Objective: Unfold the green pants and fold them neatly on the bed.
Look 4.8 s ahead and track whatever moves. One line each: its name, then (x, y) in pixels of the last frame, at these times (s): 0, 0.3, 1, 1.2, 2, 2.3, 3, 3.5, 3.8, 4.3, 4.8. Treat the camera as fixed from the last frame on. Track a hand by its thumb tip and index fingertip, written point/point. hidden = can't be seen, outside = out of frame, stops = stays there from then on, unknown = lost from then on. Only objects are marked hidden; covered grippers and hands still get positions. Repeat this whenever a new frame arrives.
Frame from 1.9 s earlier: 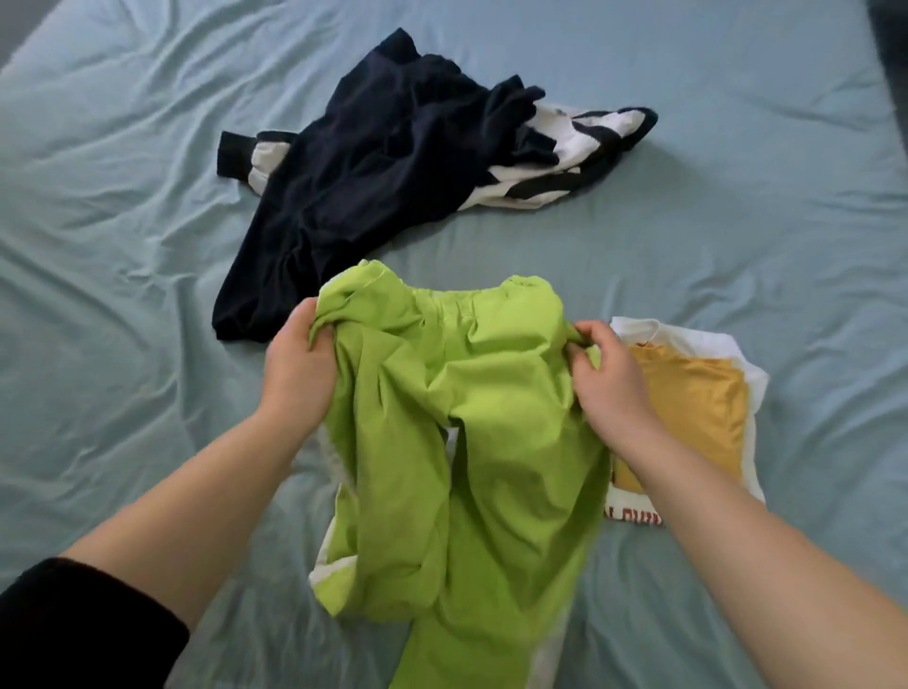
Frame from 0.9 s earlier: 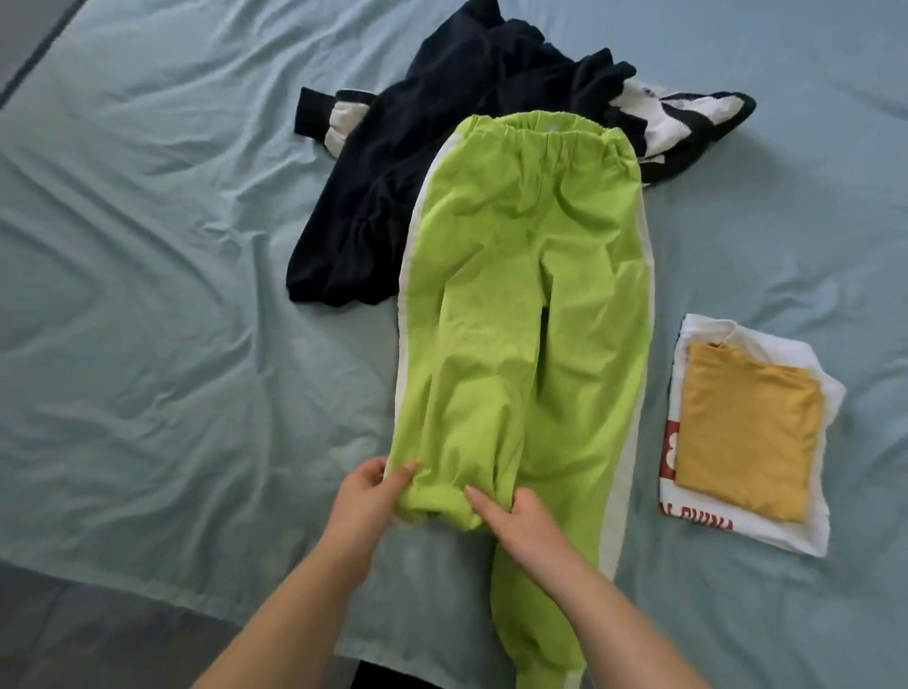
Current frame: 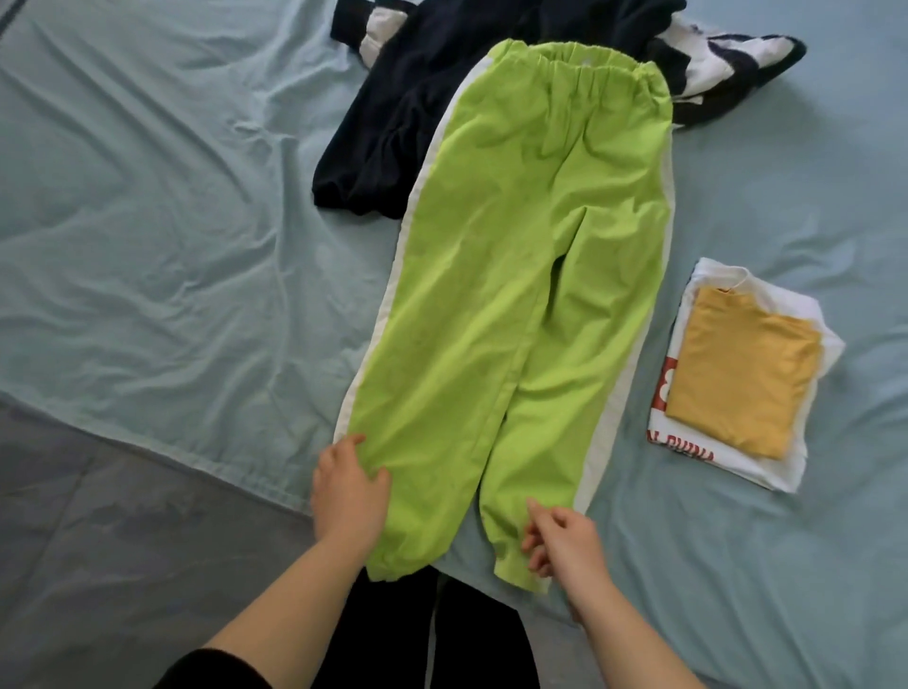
lime green pants with white stripes: (518, 305) (518, 307) (523, 344) (521, 345) (519, 326) (504, 329) (551, 354) (582, 383) (584, 378) (568, 387) (540, 403)
left hand: (379, 473)/(359, 442) (500, 484)/(484, 480) (519, 503)/(512, 512) (508, 522)/(505, 532) (365, 388)/(360, 397) (334, 401)/(329, 410) (514, 519)/(529, 437) (632, 598)/(639, 518) (584, 517)/(574, 494) (497, 472)/(489, 477) (470, 448)/(450, 437)
right hand: (528, 508)/(527, 535) (568, 492)/(573, 502) (635, 541)/(641, 550) (647, 554)/(657, 570) (466, 400)/(471, 375) (426, 416)/(439, 380) (538, 396)/(532, 389) (638, 493)/(646, 493) (653, 503)/(662, 502) (622, 512)/(632, 520) (554, 488)/(588, 450)

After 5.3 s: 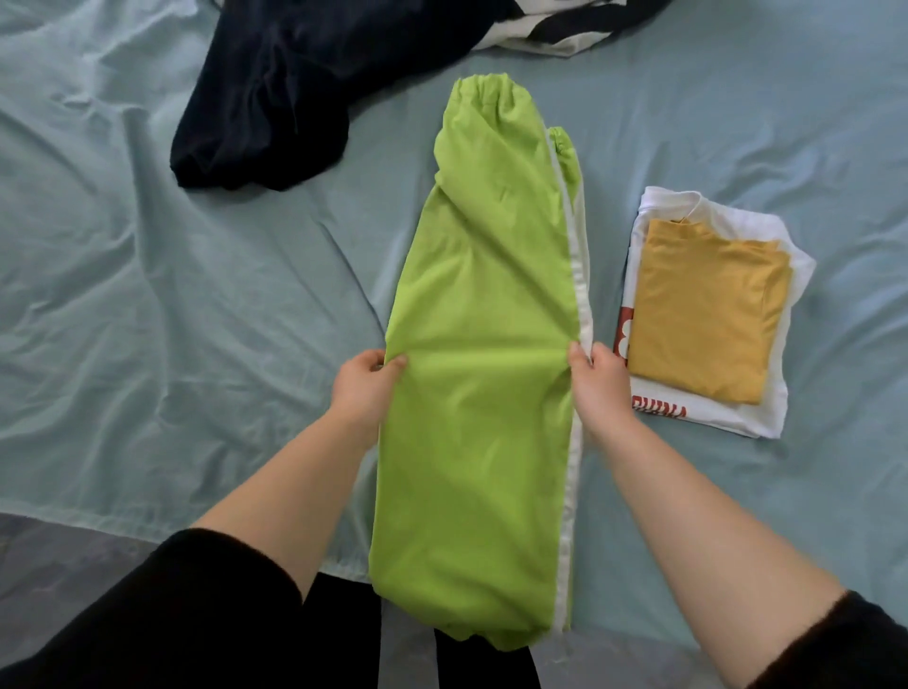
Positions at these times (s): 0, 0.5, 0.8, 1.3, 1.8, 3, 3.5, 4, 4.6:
lime green pants with white stripes: (485, 376) (487, 365) (480, 361) (474, 364) (482, 334) (464, 181) (470, 198) (470, 211) (472, 272)
left hand: (401, 358)/(405, 364) (388, 316)/(402, 322) (384, 294)/(351, 296) (404, 262)/(397, 259) (453, 184)/(445, 178) (486, 282)/(464, 201) (462, 440)/(452, 361) (442, 408)/(472, 371) (421, 380)/(397, 414)
right hand: (578, 342)/(584, 369) (563, 276)/(561, 284) (551, 225)/(559, 251) (557, 227)/(561, 235) (594, 158)/(592, 157) (486, 262)/(504, 212) (552, 423)/(541, 381) (557, 373)/(516, 337) (536, 391)/(539, 408)

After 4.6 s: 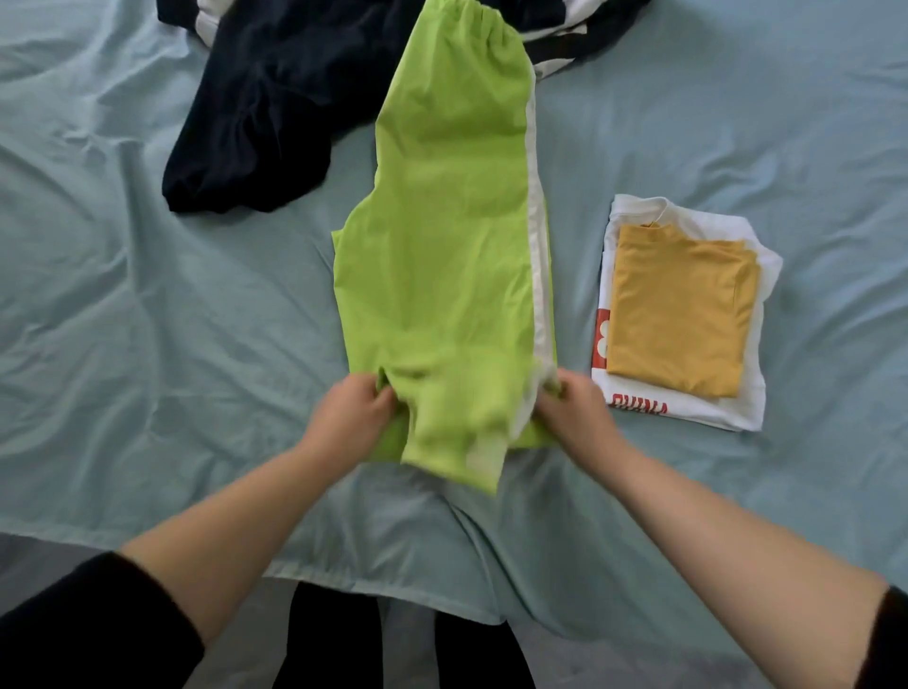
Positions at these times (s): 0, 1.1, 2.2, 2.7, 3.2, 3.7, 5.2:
lime green pants with white stripes: (447, 277) (446, 322) (444, 321) (444, 316) (444, 400) (450, 402) (410, 375)
left hand: (402, 383)/(379, 416) (389, 424)/(368, 408) (518, 426)/(450, 330) (511, 415)/(490, 325) (337, 421)/(406, 432) (420, 455)/(403, 465) (324, 387)/(314, 373)
right hand: (514, 389)/(518, 407) (523, 427)/(536, 417) (496, 161)/(506, 165) (494, 144)/(493, 145) (548, 439)/(525, 423) (515, 454)/(527, 449) (426, 396)/(434, 397)

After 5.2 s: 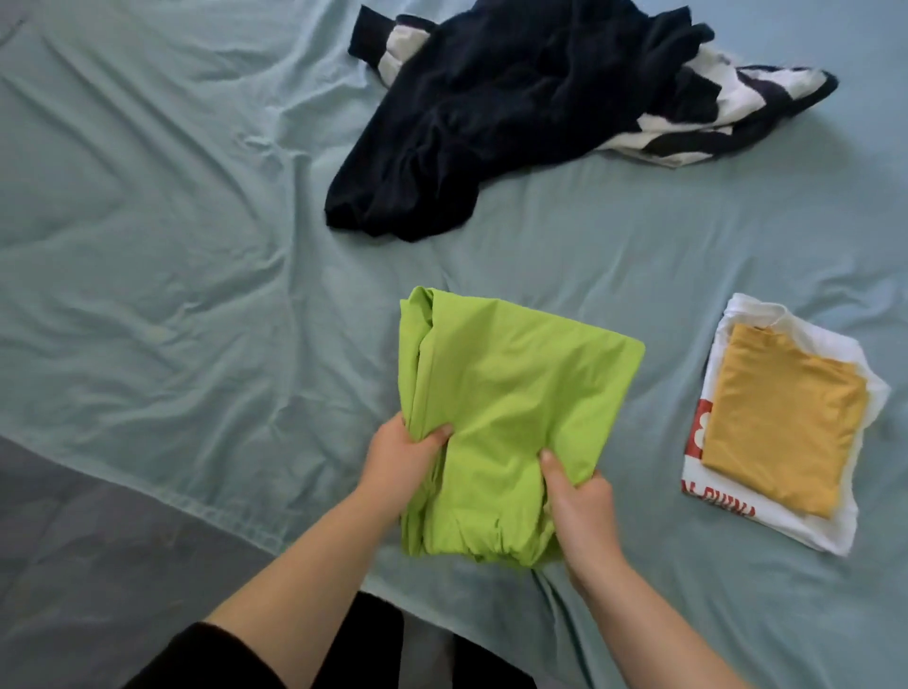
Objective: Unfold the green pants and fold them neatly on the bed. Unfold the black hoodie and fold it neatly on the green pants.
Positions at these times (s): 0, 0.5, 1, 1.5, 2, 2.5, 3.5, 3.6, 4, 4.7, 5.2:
lime green pants with white stripes: (504, 419) (294, 281) (269, 280) stops
black sweatshirt with colorful print: (504, 99) (504, 99) (504, 99) (504, 99) (504, 99) (547, 100) (525, 392) (527, 398) (499, 481) (501, 499) (535, 512)
left hand: (450, 424)/(440, 408) (212, 270)/(158, 220) (422, 337)/(395, 261) (609, 227)/(518, 200) (600, 234)/(510, 211) (599, 246)/(516, 204) (444, 432)/(442, 409) (446, 440)/(453, 423) (531, 396)/(524, 400) (468, 419)/(449, 408) (459, 390)/(430, 398)
right hand: (542, 454)/(548, 456) (301, 347)/(311, 340) (477, 386)/(510, 321) (559, 323)/(595, 254) (571, 171)/(576, 100) (582, 158)/(570, 149) (498, 487)/(504, 490) (518, 457)/(542, 422) (499, 490)/(474, 495) (558, 438)/(557, 438) (640, 461)/(664, 453)

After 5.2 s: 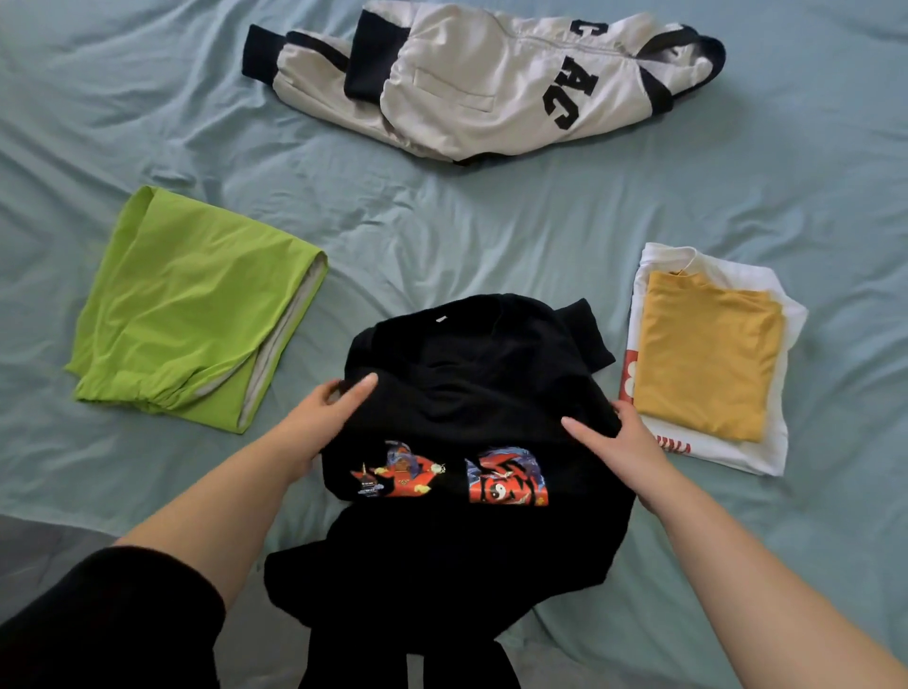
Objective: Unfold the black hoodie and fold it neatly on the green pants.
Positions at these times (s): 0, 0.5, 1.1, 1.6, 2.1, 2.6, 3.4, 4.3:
black sweatshirt with colorful print: (468, 483) (461, 410) (487, 263) (492, 252) (488, 286) (478, 290) (472, 372) (463, 396)
left hand: (376, 379)/(360, 393) (325, 217)/(326, 214) (383, 263)/(340, 235) (477, 385)/(463, 392) (352, 424)/(343, 431) (331, 442)/(321, 456) (280, 562)/(279, 539) (314, 376)/(320, 405)
right hand: (562, 418)/(594, 407) (620, 279)/(618, 280) (596, 295)/(603, 299) (528, 401)/(538, 407) (627, 462)/(637, 463) (609, 457)/(590, 468) (654, 590)/(673, 568) (443, 474)/(462, 450)

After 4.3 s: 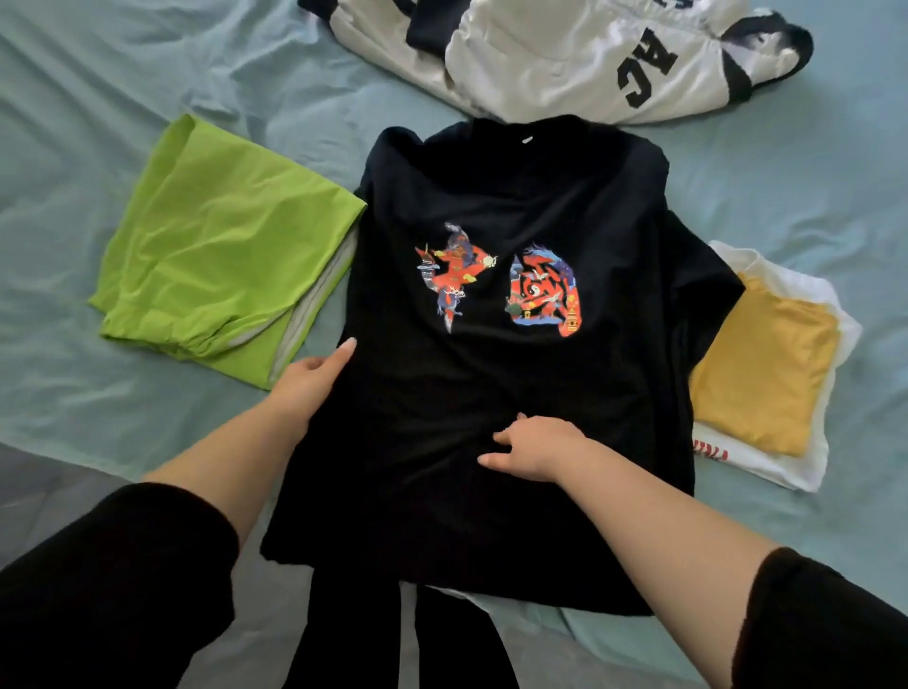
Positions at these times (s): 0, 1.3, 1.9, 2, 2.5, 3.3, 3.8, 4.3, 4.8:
black sweatshirt with colorful print: (504, 376) (534, 339) (489, 348) (486, 356) (454, 346) (351, 348) (352, 345) (300, 295) (350, 336)
left hand: (357, 339)/(356, 369) (394, 172)/(409, 166) (260, 114)/(277, 112) (257, 170)/(242, 160) (160, 193)/(174, 207) outside outside outside outside
right hand: (479, 454)/(494, 432) (481, 277)/(506, 259) (510, 311)/(541, 304) (504, 307)/(527, 291) (222, 297)/(210, 277) (232, 237)/(219, 238) (268, 256)/(273, 244) (225, 89)/(265, 129) (228, 218)/(229, 211)

